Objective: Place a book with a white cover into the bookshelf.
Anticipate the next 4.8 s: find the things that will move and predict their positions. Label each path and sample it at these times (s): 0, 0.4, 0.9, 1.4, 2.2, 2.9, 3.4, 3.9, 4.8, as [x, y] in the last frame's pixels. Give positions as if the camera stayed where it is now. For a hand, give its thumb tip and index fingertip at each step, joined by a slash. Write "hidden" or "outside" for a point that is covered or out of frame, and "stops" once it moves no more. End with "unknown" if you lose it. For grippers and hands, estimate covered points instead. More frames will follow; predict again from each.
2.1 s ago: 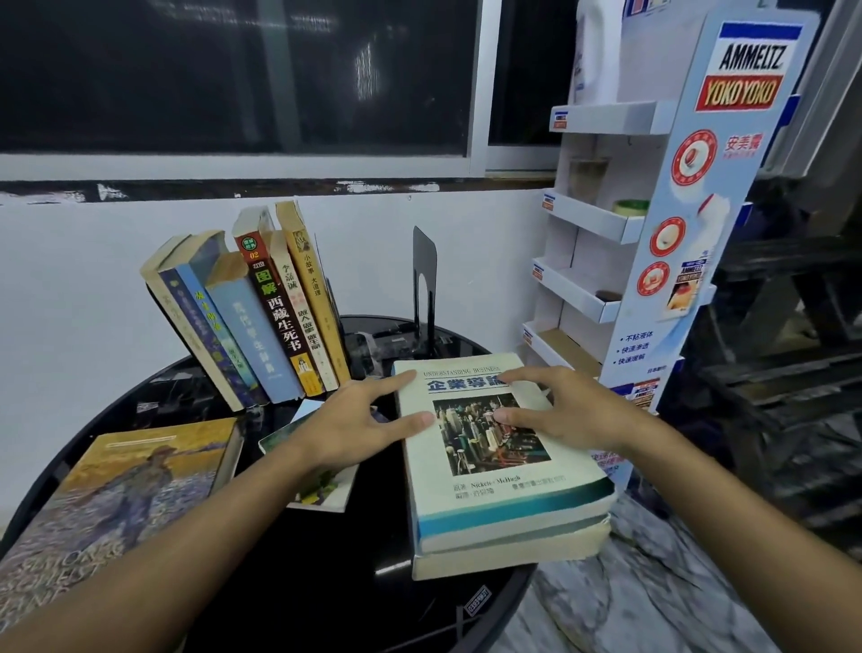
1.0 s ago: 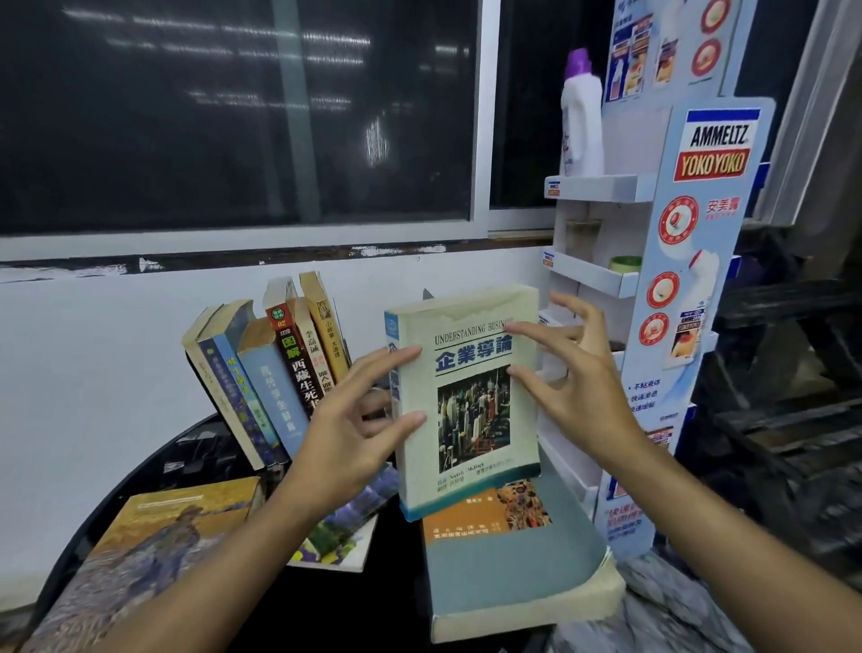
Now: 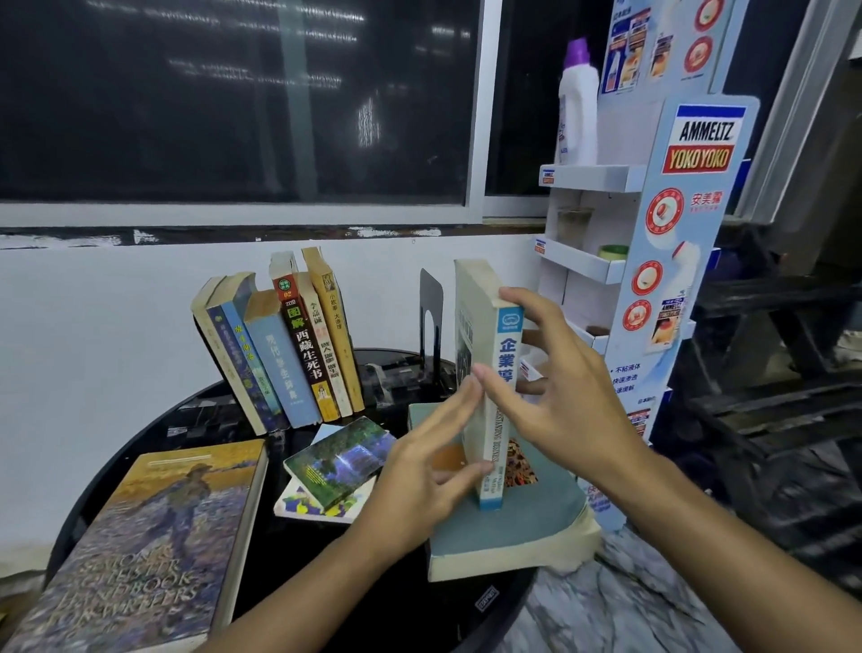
white book with blue title: [490, 384] [497, 386] [482, 383] [412, 337] [366, 321] [360, 327] [352, 331] [353, 333] [359, 326]
left hand: [490, 465]/[481, 381] [494, 467]/[481, 397] [415, 404]/[421, 361] [330, 298]/[320, 248] [326, 294]/[315, 270] [326, 295]/[315, 267] [327, 294]/[318, 265] [328, 293]/[320, 265] [433, 414]/[430, 372]
right hand: [477, 368]/[502, 290] [481, 353]/[516, 282] [480, 339]/[503, 281] [412, 291]/[425, 242] [368, 299]/[379, 265] [357, 302]/[364, 265] [355, 326]/[341, 266] [355, 326]/[341, 269] [470, 409]/[462, 371]

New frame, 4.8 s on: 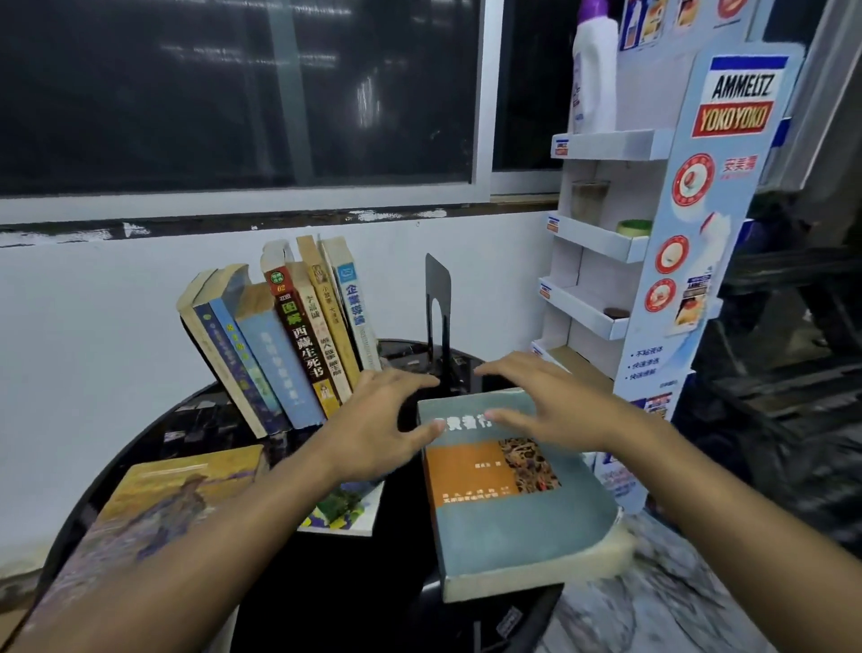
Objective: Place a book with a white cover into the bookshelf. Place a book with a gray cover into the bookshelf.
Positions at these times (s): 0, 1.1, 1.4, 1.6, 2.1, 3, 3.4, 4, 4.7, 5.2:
gray book with orange band: [512, 485] [508, 478] [507, 457] [500, 426] [482, 392] [475, 404] [475, 403] [458, 370] [418, 331] [395, 316]
left hand: [444, 416]/[440, 369] [489, 480]/[448, 425] [475, 470]/[441, 398] [460, 440]/[442, 363] [439, 410]/[444, 344] [459, 451]/[441, 370] [503, 467]/[465, 372] [379, 329]/[364, 268] [350, 290]/[339, 257] [348, 289]/[340, 253]
right hand: [485, 409]/[475, 366] [536, 455]/[536, 404] [545, 439]/[544, 383] [549, 414]/[547, 356] [539, 389]/[543, 331] [458, 396]/[482, 300] [464, 355]/[486, 299] [454, 316]/[475, 267] [407, 279]/[425, 242] [379, 273]/[398, 242]

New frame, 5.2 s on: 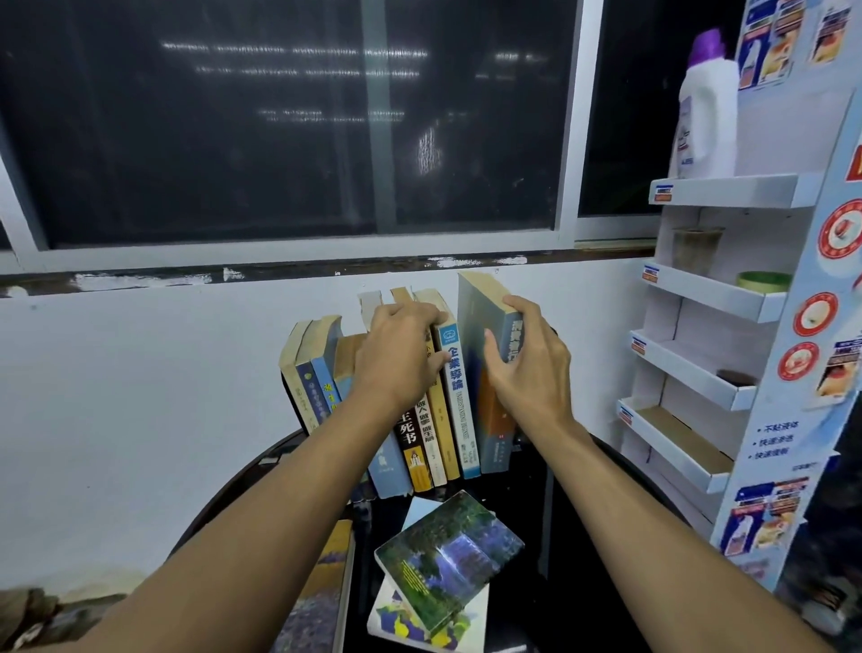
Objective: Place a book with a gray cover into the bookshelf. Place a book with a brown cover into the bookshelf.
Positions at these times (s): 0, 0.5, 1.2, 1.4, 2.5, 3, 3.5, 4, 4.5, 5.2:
brown illustrated hardcover handbook: [317, 592] [317, 592] [317, 592] [317, 592] [317, 592] outside outside [238, 636] [208, 574] [177, 632]
left hand: [449, 350]/[442, 311] [449, 348]/[445, 309] [452, 348]/[446, 312] [453, 348]/[448, 313] [365, 454]/[373, 393] outside/[228, 552] outside/[227, 580] outside/[164, 552] outside/[59, 526] outside
right hand: [485, 334]/[507, 300] [479, 336]/[501, 305] [481, 373]/[475, 307] [475, 372]/[470, 308] [407, 444]/[408, 376] outside/[311, 550] outside/[299, 558] outside/[283, 510] [243, 604]/[241, 460] outside/[151, 526]

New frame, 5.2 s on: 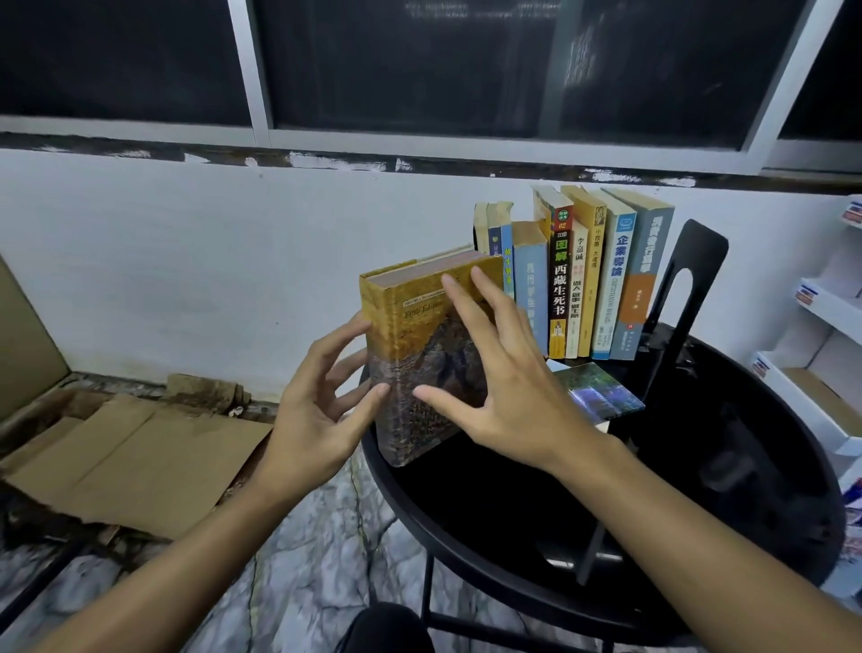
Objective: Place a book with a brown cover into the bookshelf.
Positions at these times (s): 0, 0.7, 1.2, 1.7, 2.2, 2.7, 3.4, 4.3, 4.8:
brown illustrated hardcover handbook: [428, 357] [491, 385] [490, 389] [580, 327] [760, 320] [761, 324] [714, 280] [677, 282] [680, 284]
left hand: [381, 390]/[372, 323] [476, 457]/[462, 377] [495, 468]/[471, 394] [572, 411]/[555, 333] [672, 250]/[682, 199] [657, 248]/[668, 197] [645, 242]/[653, 206] [651, 243]/[663, 203] [652, 242]/[662, 205]
right hand: [418, 385]/[449, 274] [468, 381]/[492, 296] [473, 353]/[485, 279] [589, 284]/[613, 198] [787, 274]/[814, 205] [773, 289]/[788, 235] [717, 240]/[731, 193] [674, 247]/[697, 206] [677, 263]/[683, 216]

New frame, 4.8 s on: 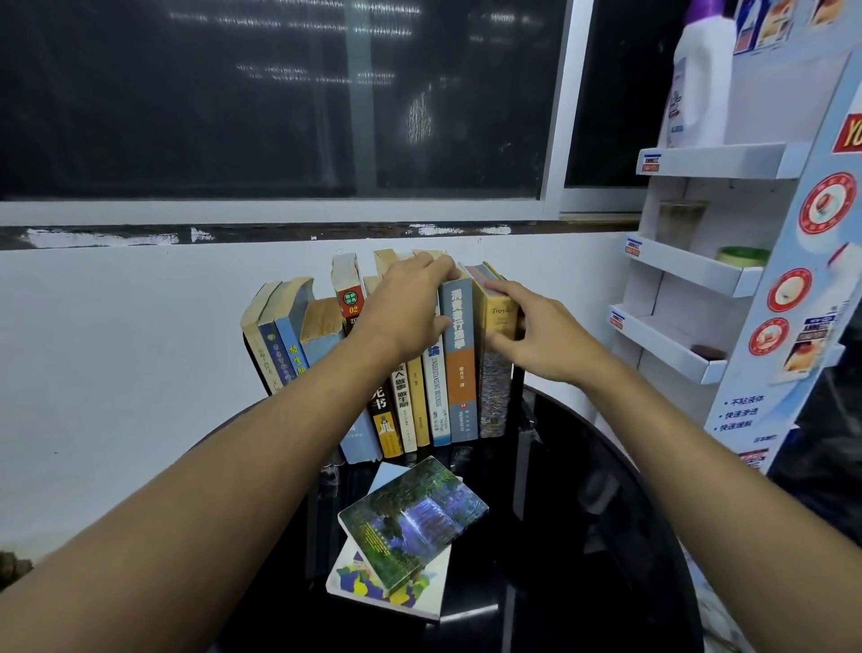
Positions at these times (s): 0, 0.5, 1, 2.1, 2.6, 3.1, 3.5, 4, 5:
thin yellow book: [418, 400] [418, 400] [418, 400] [418, 400] [402, 351] [410, 356] [436, 328] [563, 292] [552, 369]
left hand: [457, 315]/[458, 274] [455, 315]/[457, 271] [445, 325]/[449, 268] [387, 333]/[383, 302] [376, 333]/[373, 304] [379, 336]/[372, 304] [381, 335]/[374, 300] [431, 306]/[428, 271] [479, 306]/[476, 295]
right hand: [489, 333]/[485, 281] [488, 348]/[474, 284] [487, 356]/[485, 268] [386, 311]/[381, 265] [387, 324]/[385, 295] [404, 328]/[406, 295] [455, 295]/[469, 255] [637, 233]/[686, 169] [579, 298]/[596, 253]

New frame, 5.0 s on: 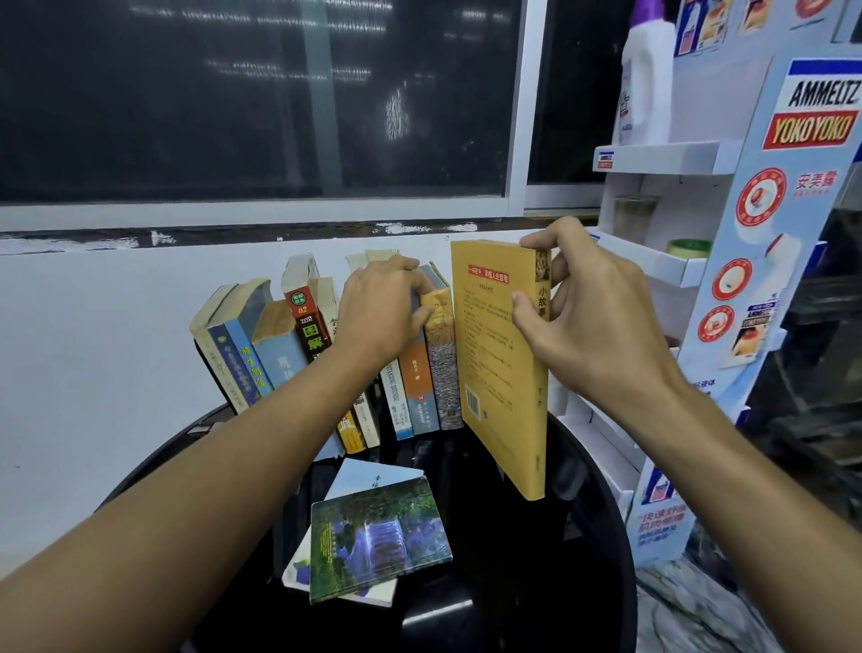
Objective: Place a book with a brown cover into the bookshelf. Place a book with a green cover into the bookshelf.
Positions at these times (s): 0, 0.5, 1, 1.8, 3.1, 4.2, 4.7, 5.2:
thin yellow book: [502, 361] [478, 338] [455, 313] [460, 329] [460, 341] [452, 349] stops
small green book with waterfall cover: [379, 537] [379, 537] [379, 537] [379, 537] [379, 537] [376, 549] [371, 538] [360, 485]
left hand: [432, 302]/[430, 292] [427, 304]/[424, 294] [430, 303]/[426, 292] [427, 303]/[425, 291] [428, 321]/[428, 281] [353, 566]/[363, 504] [363, 569]/[367, 500] [367, 518]/[364, 424]
right hand: [512, 293]/[526, 250] [480, 274]/[487, 237] [456, 282]/[464, 254] [458, 295]/[463, 270] [457, 328]/[444, 255] [423, 576]/[422, 502] [402, 542]/[413, 491] [392, 450]/[399, 411]

